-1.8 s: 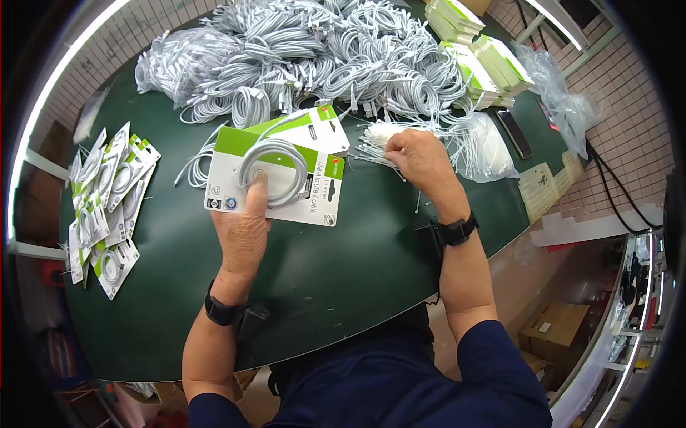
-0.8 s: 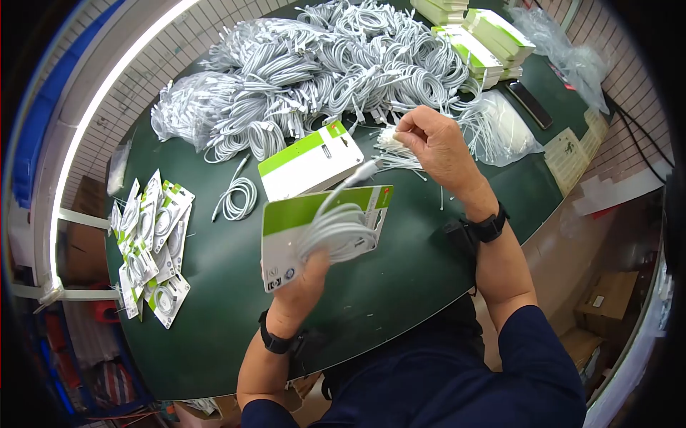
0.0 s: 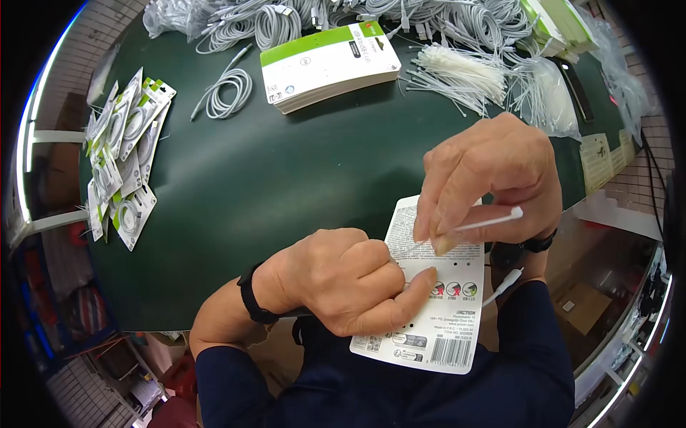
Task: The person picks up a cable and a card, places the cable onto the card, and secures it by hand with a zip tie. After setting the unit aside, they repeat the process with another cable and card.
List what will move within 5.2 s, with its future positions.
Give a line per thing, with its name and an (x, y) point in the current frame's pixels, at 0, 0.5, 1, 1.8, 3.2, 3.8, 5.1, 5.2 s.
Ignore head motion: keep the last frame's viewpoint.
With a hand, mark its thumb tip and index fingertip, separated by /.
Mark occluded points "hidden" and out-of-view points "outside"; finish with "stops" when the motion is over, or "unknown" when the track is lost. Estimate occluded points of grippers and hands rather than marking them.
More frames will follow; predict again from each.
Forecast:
green and white packaging card: (427, 287) (425, 293) (425, 298) (356, 128) (346, 71) (349, 73) (354, 63) (355, 63)
coiled white USB cable: (504, 285) (506, 293) (507, 293) (378, 142) (351, 65) (360, 70) (366, 67) (367, 67)
white zip tie: (477, 225) (459, 236) (428, 252) (346, 203) (362, 162) (360, 147) (364, 179) (366, 180)
left hand: (399, 282)/(427, 274) (397, 290)/(426, 282) (395, 286)/(427, 279) (354, 147)/(350, 128) (333, 74)/(317, 53) (341, 85)/(339, 72) (350, 83)/(337, 64) (349, 85)/(337, 67)
right hand: (434, 244)/(451, 230) (422, 245)/(435, 238) (417, 250)/(423, 247) (499, 59)/(498, 49) (367, 134)/(363, 127) (370, 125)/(367, 114) (360, 164)/(365, 156) (358, 166)/(365, 158)

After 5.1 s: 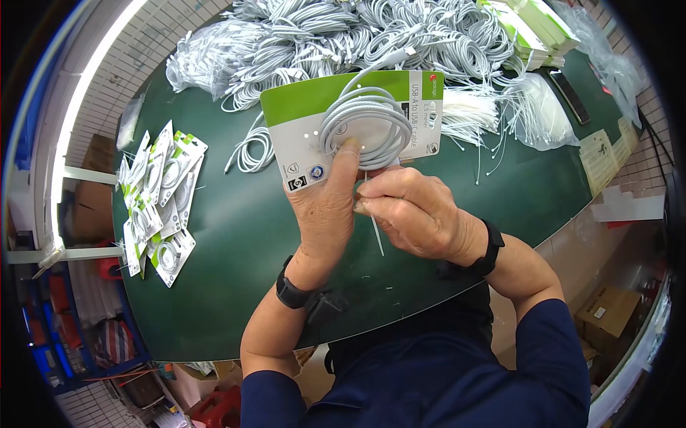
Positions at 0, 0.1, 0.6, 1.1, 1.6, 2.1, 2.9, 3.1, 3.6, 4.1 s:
green and white packaging card: (356, 126) (357, 126) (366, 132) (371, 133) (364, 128) (363, 127) (364, 130) (368, 134) (368, 132) (375, 131)
coiled white USB cable: (366, 128) (366, 128) (375, 130) (375, 133) (371, 130) (370, 129) (372, 131) (378, 135) (375, 132) (377, 138)
white zip tie: (373, 219) (375, 220) (374, 158) (379, 157) (374, 167) (375, 179) (373, 174) (378, 173) (375, 175) (376, 181)
left hand: (354, 145)/(343, 129) (354, 146)/(344, 131) (363, 146)/(359, 129) (365, 145)/(367, 130) (360, 149)/(358, 133) (356, 146)/(355, 131) (362, 148)/(361, 135) (367, 153)/(367, 140) (365, 153)/(366, 142) (360, 153)/(356, 125)
right hand: (369, 208)/(371, 201) (368, 209)/(372, 203) (383, 159)/(396, 154) (392, 149)/(380, 134) (397, 184)/(379, 179) (396, 177)/(382, 174) (388, 168)/(380, 164) (388, 163)/(385, 157) (385, 170)/(379, 161) (463, 82)/(453, 69)

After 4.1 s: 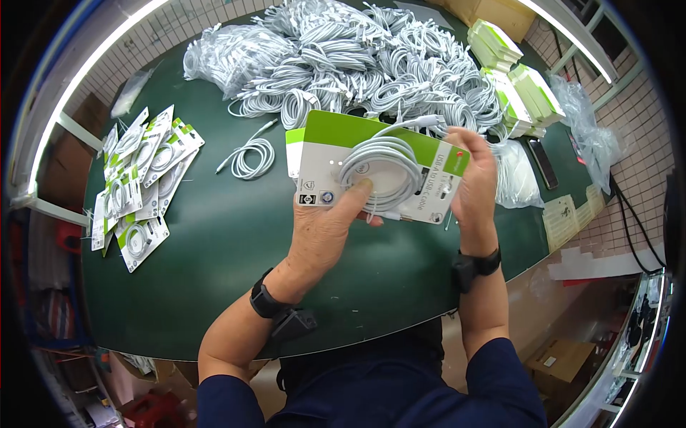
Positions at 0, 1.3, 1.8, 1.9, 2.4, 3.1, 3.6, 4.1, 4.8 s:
green and white packaging card: (381, 167) (399, 194) (391, 192) (393, 193) (397, 195) (364, 204) (366, 204) (350, 187) (353, 214)
coiled white USB cable: (381, 173) (405, 204) (397, 199) (398, 200) (396, 198) (357, 208) (359, 203) (345, 188) (347, 218)
left hand: (365, 182)/(365, 158) (391, 210)/(396, 191) (388, 212)/(386, 187) (391, 218)/(386, 184) (388, 226)/(384, 189) (357, 218)/(359, 193) (362, 211)/(357, 193) (346, 199)/(337, 179) (339, 213)/(339, 178)
right hand: (456, 142)/(451, 129) (420, 193)/(397, 180) (388, 211)/(375, 182) (386, 208)/(373, 179) (387, 207)/(375, 184) (363, 193)/(370, 190) (386, 186)/(385, 187) (388, 179)/(387, 170) (375, 195)/(374, 176)

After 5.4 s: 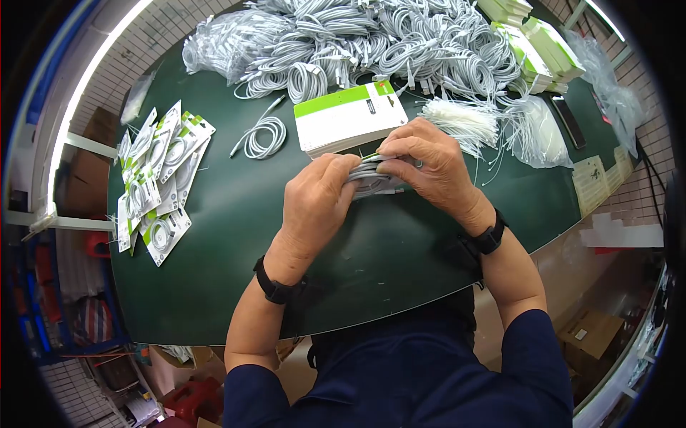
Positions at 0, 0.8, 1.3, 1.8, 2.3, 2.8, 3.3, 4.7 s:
green and white packaging card: (370, 175) (367, 177) (367, 176) (372, 180) (379, 177) (386, 182) (391, 183) (412, 195)
coiled white USB cable: (368, 175) (371, 180) (372, 179) (376, 183) (379, 182) (387, 187) (390, 189) (413, 198)
white zip tie: (360, 153) (362, 155) (361, 156) (362, 157) (365, 157) (375, 160) (382, 163) (403, 167)
left hand: (350, 180)/(354, 163) (351, 182)/(360, 171) (353, 183)/(356, 176) (355, 186)/(359, 180) (355, 186)/(359, 181) (362, 189)/(368, 184) (366, 189)/(371, 186) (388, 201)/(395, 195)
right hand: (383, 168)/(386, 154) (389, 174)/(389, 163) (388, 174)/(390, 164) (407, 148)/(408, 139) (442, 145)/(444, 136) (441, 133)/(445, 132) (441, 135)/(447, 132) (448, 106)/(449, 109)

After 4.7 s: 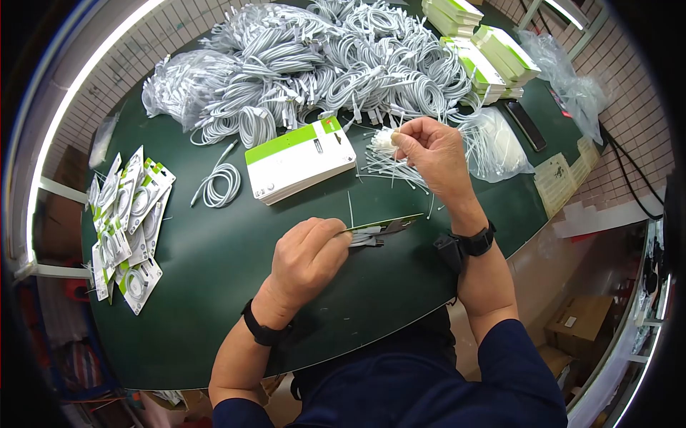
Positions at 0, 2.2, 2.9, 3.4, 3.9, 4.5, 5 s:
green and white packaging card: (362, 234) (361, 240) (361, 240) (360, 242) (338, 241) (338, 245) (343, 249)
coiled white USB cable: (363, 238) (359, 244) (360, 243) (358, 248) (339, 245) (337, 244) (342, 250)
white zip tie: (394, 158) (346, 204) (353, 234) (356, 248) (317, 198) (308, 201) (327, 207)
left hand: (341, 243)/(345, 238) (334, 243)/(341, 243) (336, 245)/(341, 242) (336, 247)/(338, 247) (322, 235)/(322, 225) (322, 233)/(322, 224) (325, 237)/(325, 231)
right hand: (393, 138)/(394, 140) (344, 201)/(346, 202) (346, 206)/(341, 211) (345, 226)/(336, 225) (345, 220)/(339, 196) (346, 224)/(333, 214) (326, 224)/(329, 211)

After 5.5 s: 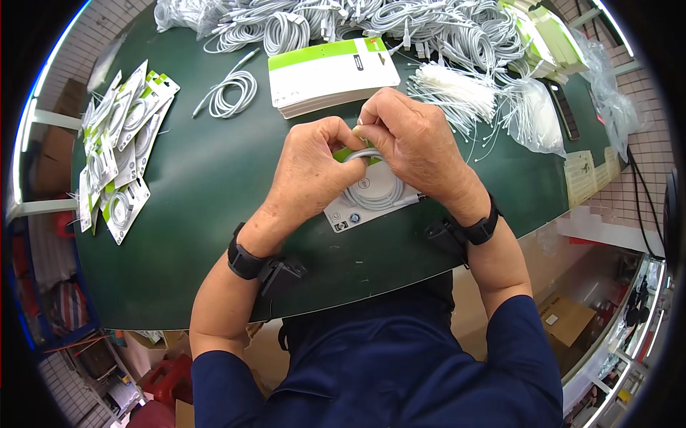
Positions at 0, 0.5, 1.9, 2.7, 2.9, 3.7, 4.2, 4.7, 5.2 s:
green and white packaging card: (371, 180) (376, 183) (366, 173) (361, 167) (362, 166) (365, 168) (367, 169) (366, 169) (378, 166)
coiled white USB cable: (373, 180) (376, 183) (362, 174) (353, 169) (355, 169) (358, 172) (360, 172) (359, 174) (343, 191)
white zip tie: (360, 131) (367, 137) (367, 143) (363, 153) (364, 151) (368, 151) (367, 150) (362, 154) hidden
left hand: (353, 163)/(357, 152) (355, 168)/(361, 155) (341, 156)/(356, 137) (335, 149)/(348, 133) (336, 150)/(349, 133) (342, 150)/(352, 138) (343, 153)/(354, 138) (343, 156)/(353, 139) (339, 154)/(343, 142)
right hand: (363, 126)/(373, 123) (362, 121)/(372, 117) (391, 157)/(376, 145) (385, 153)/(383, 157) (386, 150)/(384, 153) (387, 150)/(386, 148) (383, 153)/(382, 157) (375, 169)/(377, 168) (365, 183)/(376, 177)

